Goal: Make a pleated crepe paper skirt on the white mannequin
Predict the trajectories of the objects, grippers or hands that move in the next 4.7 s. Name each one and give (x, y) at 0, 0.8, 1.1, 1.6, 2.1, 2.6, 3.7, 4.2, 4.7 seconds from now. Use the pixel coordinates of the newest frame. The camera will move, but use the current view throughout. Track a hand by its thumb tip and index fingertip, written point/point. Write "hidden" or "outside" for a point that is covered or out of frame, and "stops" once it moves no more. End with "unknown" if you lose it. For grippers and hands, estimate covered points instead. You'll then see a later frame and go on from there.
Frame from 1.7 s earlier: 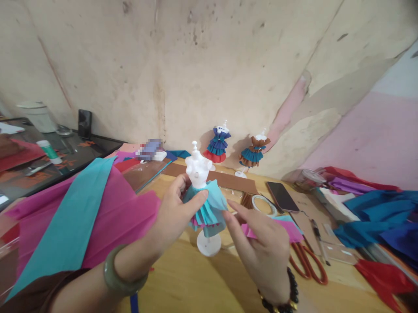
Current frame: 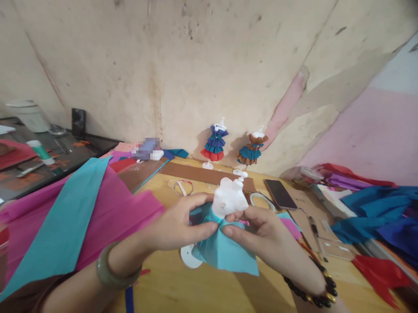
white mini mannequin on a stand: (227, 202) (229, 206) (231, 208) (232, 211) (224, 204) (201, 179) (203, 181) stops
turquoise crepe paper skirt layer: (227, 246) (224, 250) (225, 252) (226, 253) (214, 247) (206, 211) (206, 217) (203, 220) (202, 220)
left hand: (218, 226)/(228, 206) (221, 230)/(233, 212) (220, 232)/(233, 213) (225, 233)/(235, 225) (220, 223)/(228, 213) (208, 190)/(210, 193) (208, 192)/(209, 198) (210, 196)/(210, 200) (209, 194)/(211, 196)
right hand: (222, 228)/(223, 230) (223, 231)/(227, 229) (221, 232)/(223, 218) (222, 230)/(222, 213) (216, 227)/(230, 214) (230, 225)/(214, 219) (231, 240)/(213, 235) (218, 220)/(210, 209) (217, 223)/(209, 212)

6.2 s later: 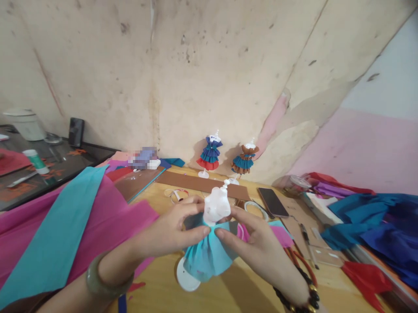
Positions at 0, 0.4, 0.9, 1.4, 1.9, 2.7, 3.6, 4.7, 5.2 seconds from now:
white mini mannequin on a stand: (216, 210) (217, 208) (217, 208) (215, 205) (212, 202) (216, 206) (214, 206) (208, 197) (200, 189)
turquoise crepe paper skirt layer: (209, 250) (213, 250) (215, 248) (216, 246) (214, 242) (216, 249) (213, 248) (205, 234) (200, 226)
left hand: (212, 230)/(225, 217) (215, 233)/(225, 210) (211, 231)/(216, 209) (208, 228)/(215, 212) (208, 224)/(216, 213) (211, 229)/(219, 215) (210, 228)/(217, 212) (209, 212)/(213, 209) (205, 204)/(204, 206)
right hand: (218, 230)/(212, 214) (218, 227)/(213, 218) (219, 232)/(222, 237) (218, 242)/(224, 242) (217, 228)/(221, 229) (216, 229)/(215, 231) (209, 230)/(216, 232) (220, 225)/(222, 212) (216, 240)/(204, 239)

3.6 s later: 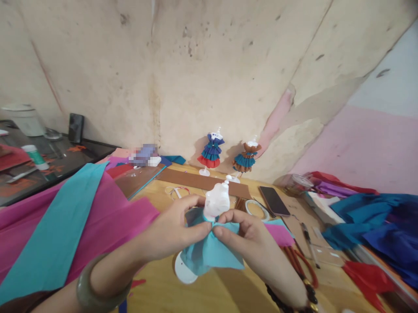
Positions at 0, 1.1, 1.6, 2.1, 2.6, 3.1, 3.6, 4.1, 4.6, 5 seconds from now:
white mini mannequin on a stand: (216, 203) (210, 195) (201, 187) (197, 184) (202, 188) (202, 188) (203, 190) (210, 193) (227, 209) (250, 189)
turquoise crepe paper skirt layer: (214, 246) (207, 232) (201, 224) (197, 220) (203, 225) (201, 226) (200, 228) (210, 233) (223, 255) (242, 218)
left hand: (212, 226)/(219, 210) (211, 210)/(214, 206) (207, 201)/(205, 204) (204, 194)/(202, 197) (208, 201)/(207, 198) (206, 202)/(206, 196) (207, 203)/(207, 199) (212, 207)/(215, 205) (227, 238)/(211, 187) (205, 197)/(205, 190)
right hand: (211, 228)/(217, 230) (222, 223)/(224, 210) (218, 239)/(206, 237) (213, 238)/(202, 230) (216, 226)/(216, 220) (218, 227)/(213, 222) (215, 229)/(209, 221) (231, 214)/(226, 203) (219, 225)/(216, 211) (255, 191)/(241, 189)

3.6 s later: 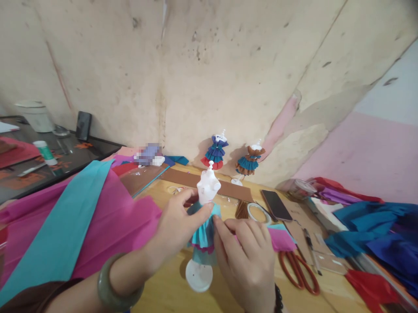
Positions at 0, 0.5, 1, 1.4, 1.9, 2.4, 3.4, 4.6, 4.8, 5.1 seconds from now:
white mini mannequin on a stand: (208, 190) (215, 194) (232, 210) (254, 191) (248, 195) (254, 196) (267, 189) (221, 206) (223, 208) (225, 209)
turquoise crepe paper skirt layer: (204, 228) (214, 233) (227, 255) (245, 219) (249, 230) (251, 229) (247, 213) (213, 240) (216, 246) (217, 249)
left hand: (212, 203)/(212, 199) (216, 208)/(219, 206) (231, 239)/(216, 188) (209, 198)/(209, 191) (220, 236)/(239, 225) (217, 231)/(234, 240) (208, 221)/(211, 218) (216, 226)/(220, 203) (217, 229)/(217, 205) (217, 231)/(217, 204)
right hand: (220, 229)/(213, 221) (235, 215)/(231, 204) (224, 225)/(220, 212) (259, 194)/(245, 191) (256, 201)/(239, 197) (263, 200)/(240, 194) (260, 193)/(255, 190) (223, 223)/(222, 217) (221, 228)/(224, 226) (221, 229)/(226, 232)

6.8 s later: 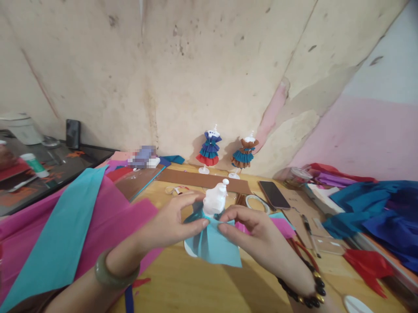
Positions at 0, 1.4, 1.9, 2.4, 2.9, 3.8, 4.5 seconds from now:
white mini mannequin on a stand: (214, 203) (215, 205) (215, 203) (205, 189) (197, 184) (211, 196) (210, 193)
turquoise crepe paper skirt layer: (217, 242) (211, 241) (213, 241) (212, 212) (209, 209) (212, 228) (213, 225)
left hand: (207, 221)/(210, 200) (208, 225)/(212, 202) (209, 222)/(214, 201) (203, 204)/(200, 186) (201, 198)/(198, 185) (211, 213)/(211, 196) (208, 212)/(210, 193)
right hand: (220, 224)/(220, 229) (214, 224)/(214, 225) (215, 223)/(217, 224) (206, 220)/(208, 211) (207, 216)/(208, 214) (215, 211)/(215, 215) (219, 210)/(216, 206)

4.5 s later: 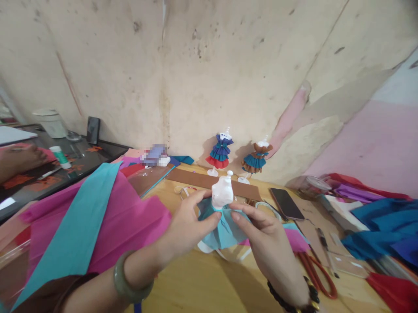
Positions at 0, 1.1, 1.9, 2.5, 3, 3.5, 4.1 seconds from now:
left hand: (219, 214)/(221, 196) (219, 215)/(221, 198) (221, 216)/(222, 199) (224, 215)/(225, 201) (216, 210)/(221, 209) (216, 211)/(219, 210) (218, 214)/(226, 200)
right hand: (231, 214)/(228, 210) (226, 213)/(227, 214) (224, 213)/(228, 215) (224, 215)/(227, 216) (228, 211)/(227, 210) (224, 212)/(225, 214) (226, 213)/(224, 218)

